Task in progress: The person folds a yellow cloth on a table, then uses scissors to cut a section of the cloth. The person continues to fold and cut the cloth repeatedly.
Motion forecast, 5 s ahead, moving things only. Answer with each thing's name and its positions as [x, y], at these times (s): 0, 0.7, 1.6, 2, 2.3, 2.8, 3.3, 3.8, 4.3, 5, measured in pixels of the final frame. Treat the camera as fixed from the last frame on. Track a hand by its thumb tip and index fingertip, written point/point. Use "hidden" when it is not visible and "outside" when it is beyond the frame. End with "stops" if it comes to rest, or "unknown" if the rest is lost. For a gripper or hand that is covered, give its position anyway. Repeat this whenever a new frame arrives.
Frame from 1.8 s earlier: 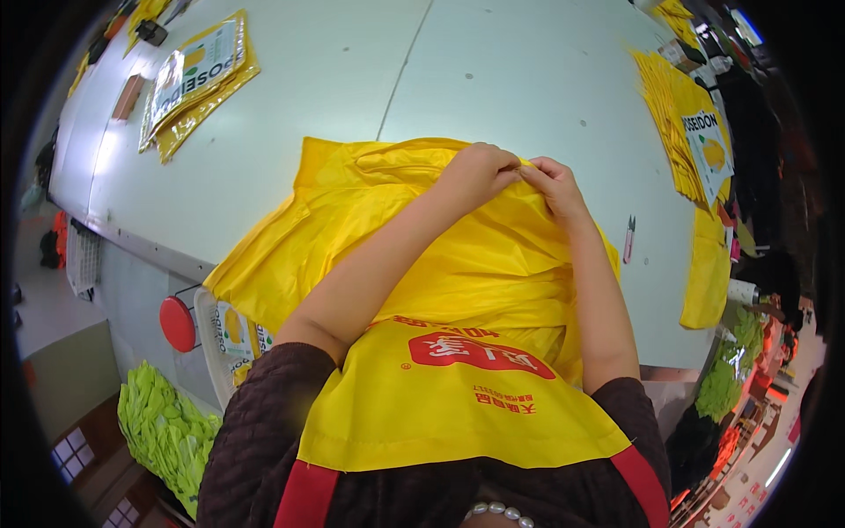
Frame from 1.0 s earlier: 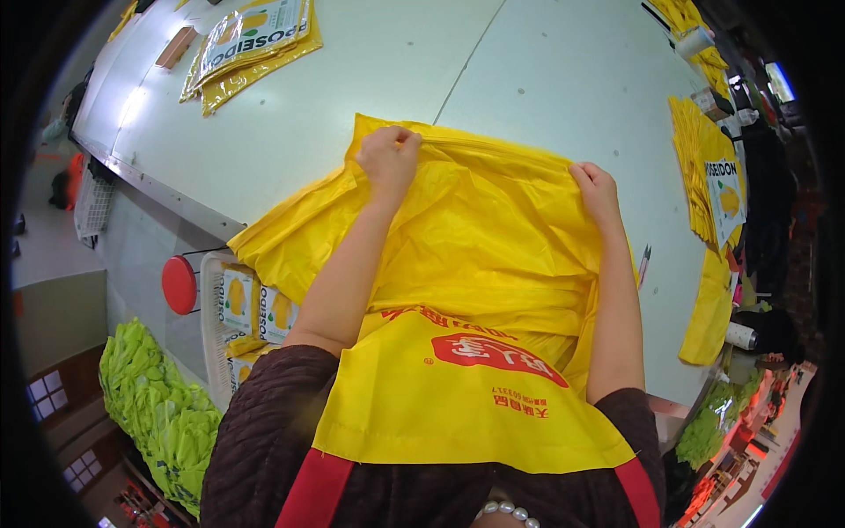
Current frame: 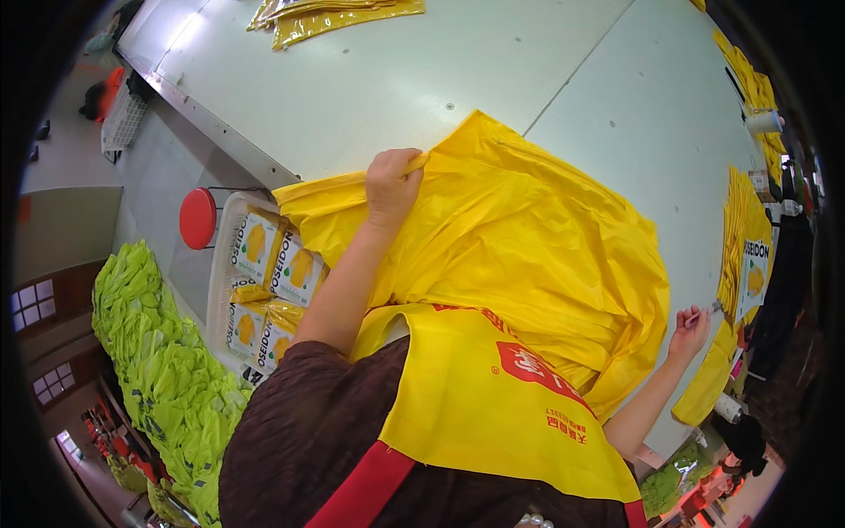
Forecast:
yellow raincoat-like cloth garment: [508, 238] [479, 248] [482, 250] [469, 249] [470, 251] [527, 256] [555, 284] [594, 303] [594, 329] [575, 339]
small thread scissors: [700, 314] [477, 182] [477, 172] [473, 174] [453, 170] [662, 241] [637, 324] [658, 360] [688, 375] [644, 332]
left hand: [418, 167]/[417, 156] [428, 185]/[435, 174] [435, 182]/[438, 169] [432, 170]/[438, 164] [436, 172]/[444, 165] [395, 157]/[389, 141] [637, 226]/[632, 201] [647, 227]/[645, 221] [607, 270]/[622, 282] [603, 303]/[615, 311]
right hand: [700, 306]/[697, 300] [485, 192]/[494, 190] [484, 180]/[490, 183] [469, 190]/[481, 178] [458, 186]/[468, 172] [641, 246]/[642, 245] [631, 319]/[633, 317] [652, 346]/[659, 346] [674, 370]/[675, 363] [638, 340]/[641, 350]

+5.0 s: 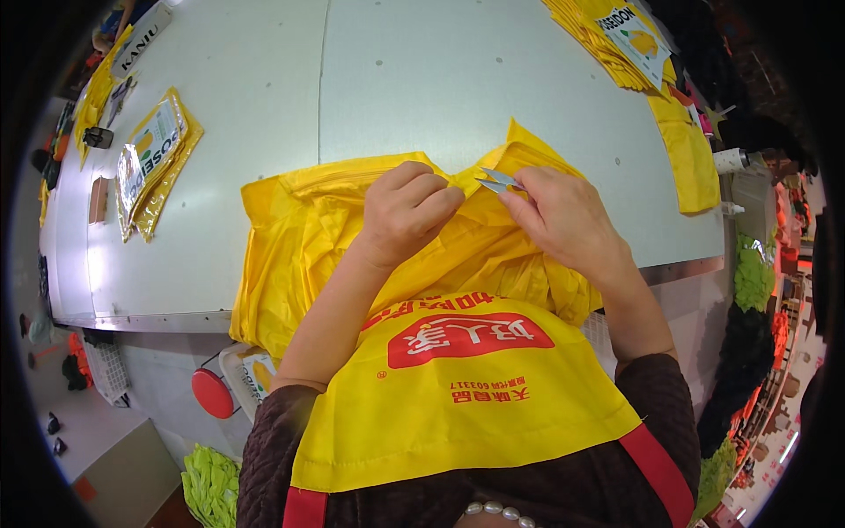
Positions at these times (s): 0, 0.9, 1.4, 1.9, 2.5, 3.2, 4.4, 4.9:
yellow raincoat-like cloth garment: [449, 251] [449, 230] [447, 230] [448, 228] [443, 220] [587, 270] [383, 169] [383, 182]
small thread scissors: [504, 183] [557, 147] [500, 159] [506, 151] [566, 217] [772, 285] [567, 245] [681, 209]
left hand: [449, 200]/[454, 197] [421, 124]/[422, 123] [416, 125]/[422, 127] [419, 134]/[424, 134] [288, 303]/[253, 274] [299, 258]/[277, 237] [235, 275]/[233, 271] [220, 294]/[215, 291]
right hand: [508, 195]/[531, 199] [533, 161]/[551, 154] [494, 176]/[511, 160] [494, 169]/[513, 153] [539, 241]/[566, 216] [739, 319]/[735, 256] [558, 244]/[572, 235] [670, 207]/[676, 208]

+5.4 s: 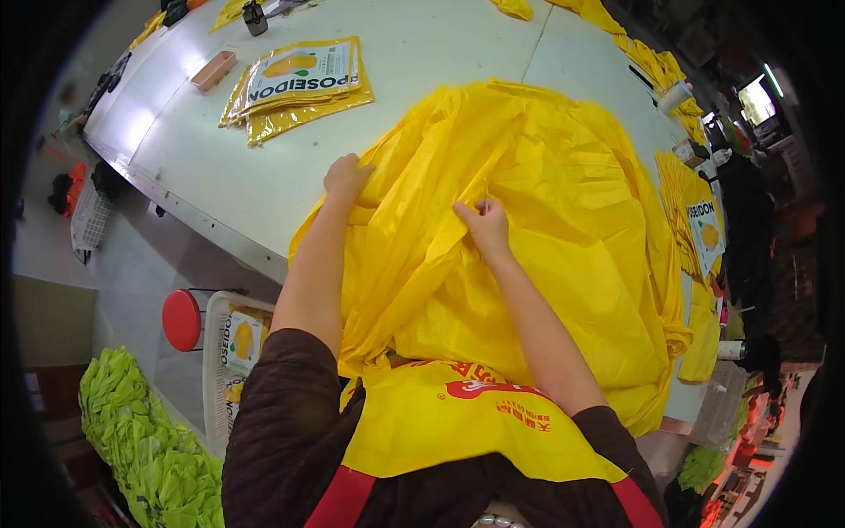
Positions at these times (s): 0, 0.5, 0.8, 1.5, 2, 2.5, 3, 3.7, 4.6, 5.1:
yellow raincoat-like cloth garment: [508, 231] [485, 221] [468, 213] [464, 220] [465, 227] [466, 230] [464, 227] [459, 224] [446, 218] [444, 215]
small thread scissors: [485, 202] [617, 182] [481, 206] [438, 268] [444, 264] [466, 203] [469, 204] [470, 203] [389, 218] [370, 219]
left hand: [365, 163]/[352, 166] [353, 148]/[346, 157] [332, 137]/[326, 142] [350, 232]/[351, 226] [346, 219]/[352, 205] [344, 202]/[341, 201] [364, 212]/[349, 207] [347, 211]/[345, 216] [356, 216]/[353, 217] [354, 216]/[349, 215]
right hand: [466, 209]/[480, 213] [595, 186]/[603, 189] [487, 205]/[485, 194] [447, 263]/[445, 258] [451, 261]/[447, 255] [459, 210]/[462, 210] [460, 211]/[462, 211] [461, 211]/[464, 211] [390, 227]/[397, 221] [375, 228]/[385, 220]

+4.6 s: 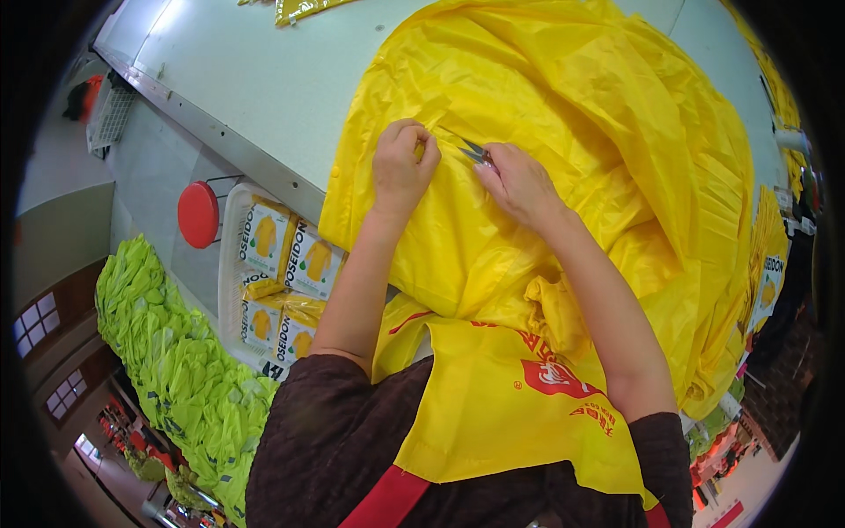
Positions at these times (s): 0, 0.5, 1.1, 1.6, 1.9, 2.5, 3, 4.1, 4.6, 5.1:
yellow raincoat-like cloth garment: [554, 178] [552, 172] [552, 176] [576, 236] [587, 245] [622, 290] [632, 316] [637, 319] stops
small thread scissors: [479, 154] [451, 148] [452, 135] [621, 303] [600, 316] [628, 366] [642, 376] [640, 387] [643, 379] [652, 387]
left hand: [430, 139]/[426, 140] [427, 137]/[421, 135] [422, 139]/[418, 140] [287, 164]/[285, 156] [553, 270]/[556, 245] [582, 305]/[591, 313] [608, 359]/[614, 345] [599, 371]/[596, 365] stops
right hand: [479, 170]/[488, 161] [456, 164]/[471, 153] [455, 150]/[470, 147] [596, 309]/[612, 308] [582, 324]/[592, 316] [611, 374]/[609, 366] [633, 378]/[618, 372] [633, 385]/[616, 374] [627, 381]/[616, 373] [638, 388]/[623, 380]

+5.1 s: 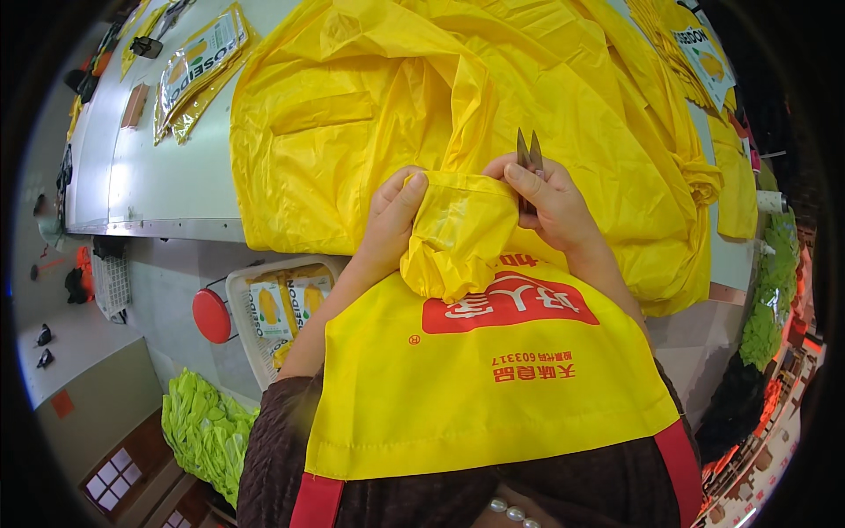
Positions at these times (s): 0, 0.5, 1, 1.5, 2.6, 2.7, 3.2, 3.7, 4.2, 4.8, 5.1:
yellow raincoat-like cloth garment: [469, 132] [466, 129] [469, 127] [469, 131] [474, 126] [473, 122] [514, 107] [530, 136] [545, 131] [498, 114] [500, 112]
small thread scissors: [529, 161] [536, 204] [493, 230] [515, 196] [505, 188] [506, 182] [486, 69] [574, 137] [716, 143] [586, 184] [593, 182]
left hand: [419, 175]/[438, 186] [452, 193]/[461, 207] [457, 197]/[466, 213] [446, 187]/[465, 197] [418, 241]/[437, 194] [410, 251]/[429, 195] [457, 167]/[461, 149] [234, 144]/[236, 136] [254, 166]/[245, 155] [475, 116]/[486, 105] [493, 137]/[502, 128]
right hand: [502, 170]/[486, 178] [493, 193]/[492, 181] [488, 216]/[489, 207] [511, 215]/[514, 185] [477, 207]/[492, 190] [475, 205]/[493, 189] [478, 77]/[492, 80] [551, 144]/[573, 141] [699, 136]/[700, 143] [572, 179]/[574, 178] [564, 165]/[582, 138]

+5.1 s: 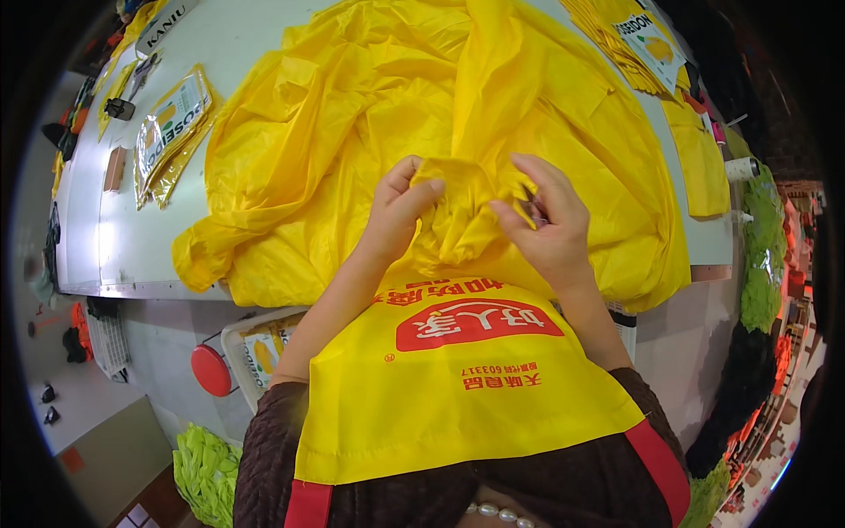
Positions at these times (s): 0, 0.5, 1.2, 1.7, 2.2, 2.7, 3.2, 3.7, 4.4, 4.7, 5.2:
yellow raincoat-like cloth garment: [442, 152] [446, 163] [440, 168] [440, 170] [429, 177] [427, 176] [432, 169] [472, 157] [462, 172] [449, 166] [435, 174]
small thread scissors: [532, 206] [517, 189] [509, 213] [497, 208] [473, 252] [460, 244] [526, 198] [477, 204] [523, 198] [518, 201] [531, 219]
left hand: [434, 181]/[442, 170] [441, 184]/[459, 201] [420, 197]/[423, 197] [409, 212]/[422, 234] [403, 226]/[416, 246] [416, 240]/[424, 258] [319, 237]/[333, 239] [477, 324]/[478, 335] [421, 337]/[449, 316] [414, 348]/[445, 339] [424, 258]/[429, 222]
right hand: [502, 196]/[515, 166] [498, 199]/[492, 206] [481, 225]/[484, 230] [477, 216]/[476, 221] [466, 231]/[448, 260] [454, 226]/[439, 251] [513, 204]/[507, 207] [456, 221]/[471, 215] [500, 207]/[507, 204] [495, 211]/[502, 209] [514, 219]/[520, 214]

